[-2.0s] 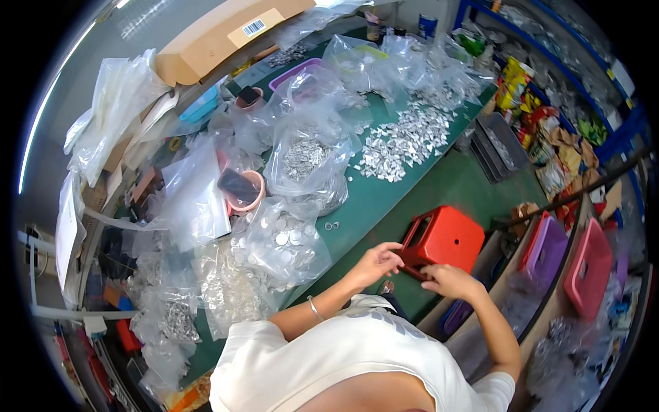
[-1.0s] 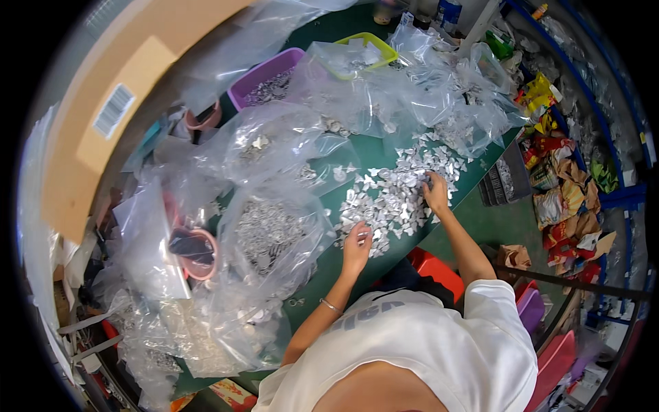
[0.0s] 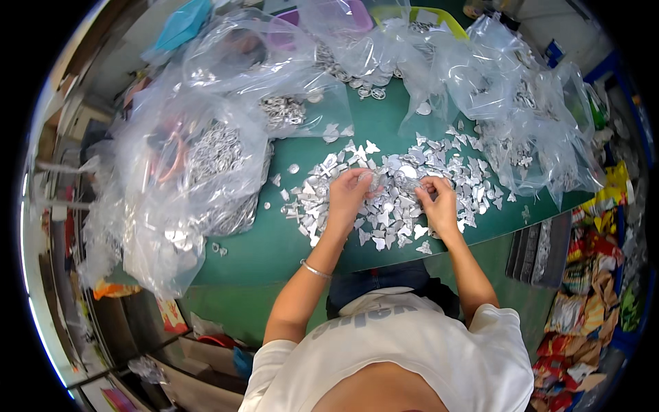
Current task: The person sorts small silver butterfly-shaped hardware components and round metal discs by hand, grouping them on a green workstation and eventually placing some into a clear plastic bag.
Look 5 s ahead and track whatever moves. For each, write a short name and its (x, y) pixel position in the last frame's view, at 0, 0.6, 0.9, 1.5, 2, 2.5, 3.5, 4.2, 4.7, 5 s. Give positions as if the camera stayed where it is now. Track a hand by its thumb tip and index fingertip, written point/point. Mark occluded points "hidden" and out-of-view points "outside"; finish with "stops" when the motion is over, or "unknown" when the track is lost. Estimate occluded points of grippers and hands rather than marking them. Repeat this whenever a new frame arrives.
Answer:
silver crescent-shaped pieces: hidden (389, 226) (393, 229) (393, 226) (408, 212) (399, 229) (403, 234) hidden hidden hidden
round silver disc: hidden (405, 175) (405, 175) (405, 175) (405, 175) (433, 173) (414, 215) (424, 200) (425, 134) (423, 98)
oblong silver openwork piece: hidden hidden (453, 199) (422, 165) (395, 139) stops
left hand: (369, 176)/(372, 171) (392, 225)/(390, 214) (391, 235)/(392, 216) (392, 225)/(397, 205) (400, 200)/(412, 194) (400, 211)/(406, 203) (405, 215)/(413, 205) (398, 213)/(399, 204) (406, 201)/(407, 188) (402, 212)/(406, 203)
right hand: (418, 188)/(423, 184) (431, 184)/(436, 182) (453, 181)/(447, 181) (423, 159)/(419, 148) (423, 194)/(421, 185) (416, 178)/(422, 173) (441, 194)/(442, 188) (424, 193)/(430, 194) (427, 65)/(421, 63) (446, 164)/(437, 160)

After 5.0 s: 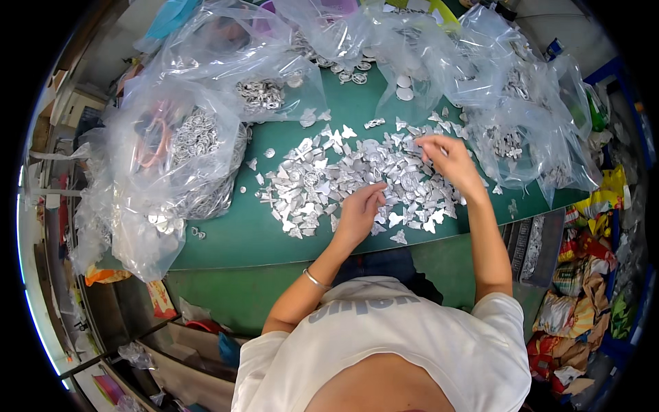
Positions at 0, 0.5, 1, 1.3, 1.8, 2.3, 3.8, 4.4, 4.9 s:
silver crescent-shaped pieces: hidden hidden (384, 192) (363, 213) (352, 214) (303, 213) hidden hidden hidden
handful of small silver pieces: hidden hidden hidden hidden hidden hidden hidden (370, 200) (409, 200)
left hand: (379, 197)/(384, 188) (401, 179)/(396, 164) (373, 165)/(398, 168) (362, 186)/(370, 195) (347, 198)/(360, 188) (291, 202)/(300, 189) (330, 197)/(323, 180) (357, 207)/(358, 200) (358, 199)/(356, 182)
right hand: (425, 148)/(417, 144) (440, 199)/(433, 190) (435, 202)/(428, 189) (488, 209)/(490, 191) (576, 155)/(579, 149) (520, 186)/(519, 176) (348, 183)/(342, 171) (381, 187)/(367, 187) (406, 178)/(401, 186)

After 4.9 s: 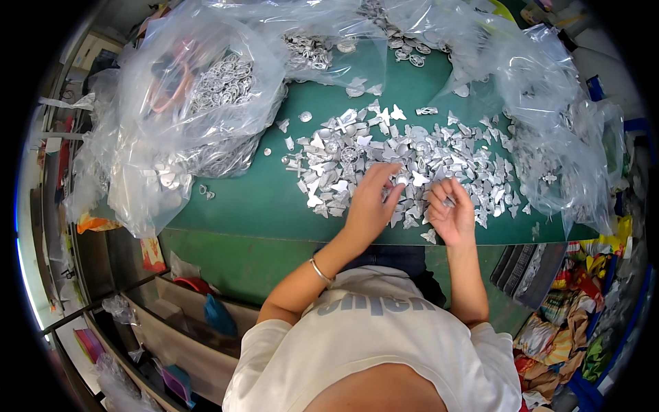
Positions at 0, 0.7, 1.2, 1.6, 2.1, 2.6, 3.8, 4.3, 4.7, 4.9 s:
handful of small silver pieces: (449, 201) (466, 194) (476, 190) (475, 196) (474, 199) hidden hidden hidden hidden hidden
left hand: (398, 188)/(399, 169) (417, 164)/(417, 161) (410, 166)/(411, 156) (413, 166)/(420, 156) (316, 43)/(306, 41) (390, 152)/(389, 138) (410, 145)/(414, 128) (430, 144)/(437, 132) (451, 150)/(452, 134) (454, 155)/(450, 140)
right hand: (450, 178)/(444, 185) (444, 177)/(448, 173) (485, 168)/(478, 177) (482, 173)/(471, 167) (484, 171)/(475, 182) (442, 151)/(443, 139) (471, 165)/(474, 156) (494, 151)/(488, 155) (475, 136)/(480, 130) (472, 136)/(477, 135)

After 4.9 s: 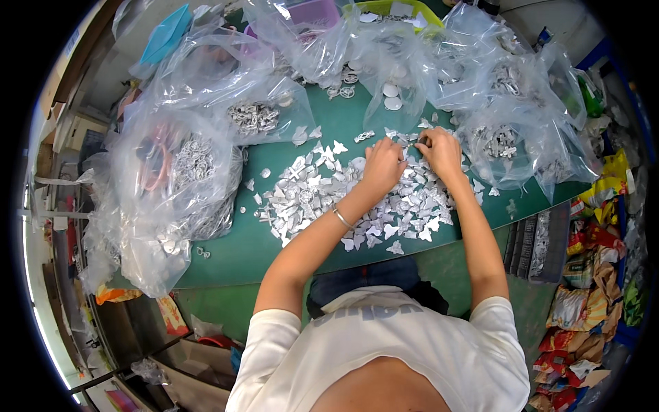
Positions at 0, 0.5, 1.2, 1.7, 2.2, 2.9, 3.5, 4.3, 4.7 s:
handful of small silver pieces: hidden (452, 179) (403, 217) (395, 225) (392, 229) (389, 226) (388, 229) (383, 233) (377, 245)
left hand: (407, 166)/(399, 154) (402, 156)/(403, 157) (406, 206)/(415, 199) (395, 210)/(409, 200) (395, 212)/(406, 202) (391, 209)/(399, 196) (395, 224)/(395, 202) (383, 217)/(390, 207) (381, 228)/(387, 222)
right hand: (418, 143)/(424, 140) (463, 156)/(449, 160) (410, 163)/(414, 153) (415, 162)/(418, 161) (403, 175)/(406, 166) (407, 178)/(412, 174) (387, 172)/(388, 162) (418, 201)/(418, 197) (388, 223)/(383, 199)

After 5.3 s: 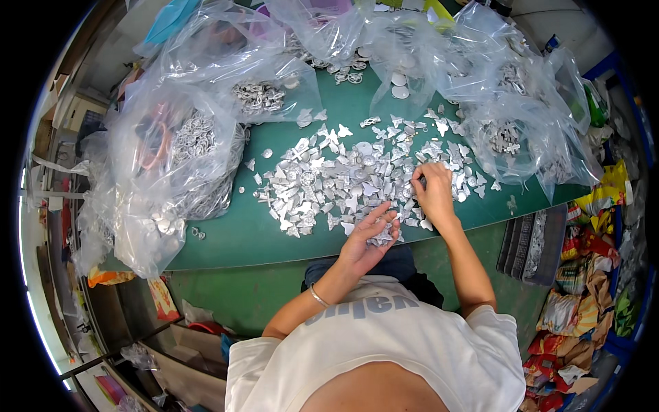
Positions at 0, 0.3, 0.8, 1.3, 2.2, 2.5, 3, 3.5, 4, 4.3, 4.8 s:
handful of small silver pieces: (381, 234) (382, 235) (379, 234) (375, 234) (377, 228) (375, 239) (376, 241) (370, 247) (368, 250) (362, 249) (359, 245)
left hand: (383, 223)/(387, 204) (384, 221)/(387, 205) (381, 219)/(385, 205) (378, 216)/(385, 204) (371, 203)/(388, 206) (380, 222)/(391, 211) (374, 220)/(390, 212) (364, 219)/(385, 220) (374, 232)/(384, 228) (358, 220)/(375, 234) (354, 220)/(372, 216)
right hand: (412, 187)/(414, 174) (408, 187)/(413, 172) (406, 185)/(410, 173) (408, 184)/(414, 179) (397, 222)/(389, 206) (405, 194)/(402, 185) (401, 209)/(404, 205) (389, 227)/(394, 222) (387, 200)/(384, 182) (406, 175)/(406, 160) (387, 184)/(385, 168)

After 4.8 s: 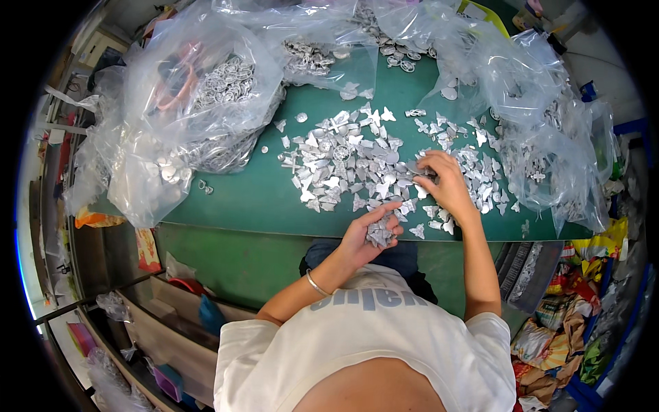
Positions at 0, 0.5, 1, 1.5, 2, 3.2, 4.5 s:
handful of small silver pieces: (380, 233) (383, 234) (381, 233) (381, 234) (385, 237) (356, 233) hidden
round silver disc: hidden hidden hidden (407, 173) (419, 181) (236, 172) hidden
left hand: (381, 206)/(400, 207) (389, 218)/(398, 207) (386, 218)/(394, 206) (386, 219)/(396, 204) (391, 222)/(402, 207) (355, 219)/(366, 202) (200, 177)/(196, 179)
right hand: (419, 179)/(422, 162) (424, 163)/(423, 159) (390, 168)/(393, 148) (412, 180)/(414, 177) (414, 185)/(416, 168) (224, 173)/(229, 160) (315, 187)/(316, 183)

